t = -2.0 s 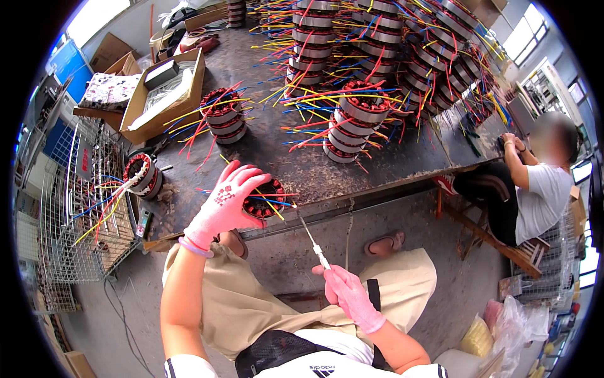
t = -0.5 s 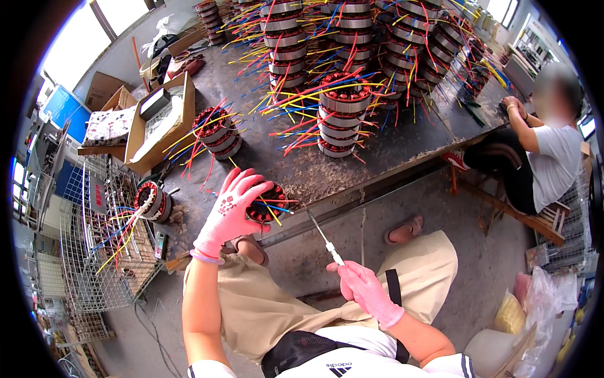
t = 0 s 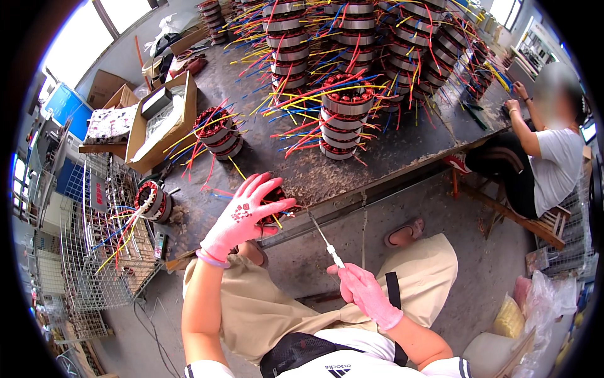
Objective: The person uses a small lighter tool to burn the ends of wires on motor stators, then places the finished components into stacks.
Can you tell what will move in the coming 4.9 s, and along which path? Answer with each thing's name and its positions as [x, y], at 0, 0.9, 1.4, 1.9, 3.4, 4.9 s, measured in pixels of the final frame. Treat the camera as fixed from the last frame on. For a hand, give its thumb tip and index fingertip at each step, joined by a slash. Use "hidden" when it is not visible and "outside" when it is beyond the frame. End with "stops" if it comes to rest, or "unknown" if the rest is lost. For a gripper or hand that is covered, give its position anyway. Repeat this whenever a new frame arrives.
left hand: [272, 233]/[293, 201] [264, 231]/[272, 180] [261, 230]/[271, 183] stops

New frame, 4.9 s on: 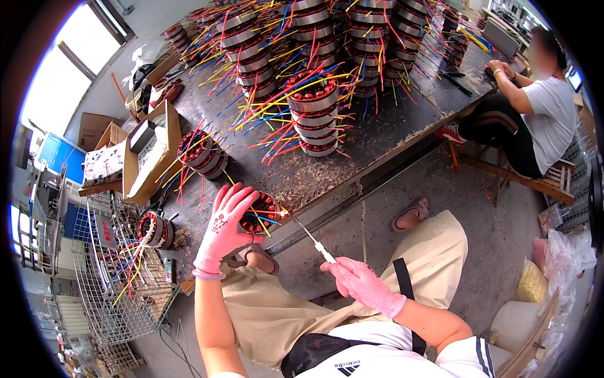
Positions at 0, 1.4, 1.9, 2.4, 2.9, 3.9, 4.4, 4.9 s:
thin metal gas torch: [322, 249] [322, 254] [322, 254] [321, 253] [321, 253] [332, 250] [403, 229] [418, 215]
motor stator with colored wires: [257, 213] [259, 212] [259, 212] [259, 212] [259, 212] [258, 212] [256, 251] [180, 147]
left hand: [258, 241]/[257, 193] [264, 238]/[256, 194] [264, 238]/[256, 194] [264, 238]/[255, 194] [264, 238]/[255, 193] [267, 238]/[256, 197] [273, 288]/[240, 222] [193, 165]/[169, 138]
right hand: [332, 266]/[323, 273] [333, 270]/[323, 276] [333, 270]/[323, 276] [334, 271]/[323, 276] [334, 271]/[323, 276] [345, 268]/[333, 272] [412, 250]/[395, 252] [426, 235]/[410, 236]

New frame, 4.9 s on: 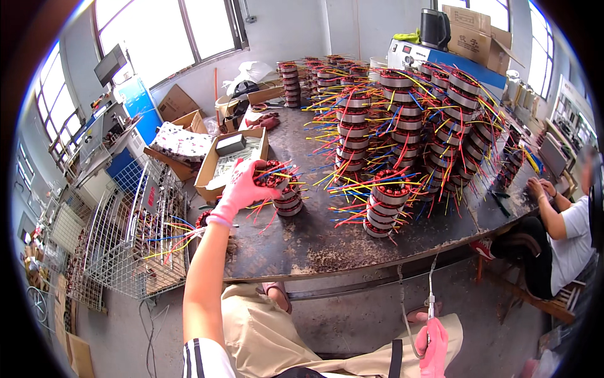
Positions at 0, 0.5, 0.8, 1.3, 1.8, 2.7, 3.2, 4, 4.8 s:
thin metal gas torch: [431, 303] [432, 303] [432, 303] [429, 305] [433, 306] [369, 313] [360, 314] [339, 314] [337, 315]
motor stator with colored wires: [392, 185] [392, 185] [392, 185] [392, 185] [392, 185] [293, 254] [294, 253] [299, 253] [302, 251]
left hand: [279, 197]/[267, 166] [289, 186]/[272, 164] [292, 188]/[273, 164] [284, 184]/[276, 163] [383, 200]/[374, 160] [298, 273]/[299, 233] [314, 273]/[304, 232] [296, 275]/[302, 236] [295, 273]/[301, 236]
right hand: [432, 319]/[419, 318] [434, 318]/[420, 318] [434, 318]/[419, 317] [432, 321]/[416, 320] [433, 323]/[418, 320] [375, 328]/[362, 328] [364, 329]/[355, 328] [344, 329]/[334, 331] [341, 330]/[331, 330]

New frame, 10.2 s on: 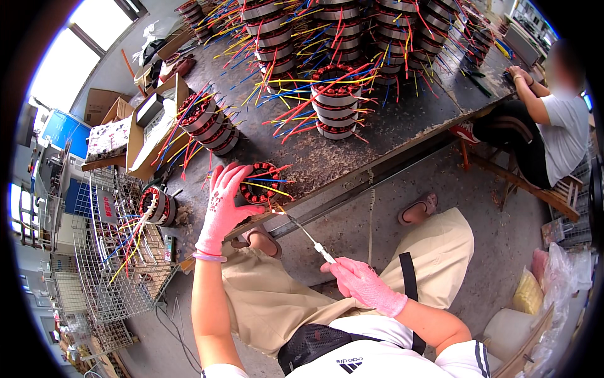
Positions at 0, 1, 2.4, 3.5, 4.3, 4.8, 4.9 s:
thin metal gas torch: [322, 250] [329, 242] [327, 239] stops
motor stator with colored wires: [259, 183] [258, 196] stops
left hand: [259, 211]/[249, 166] [263, 221]/[254, 182] stops

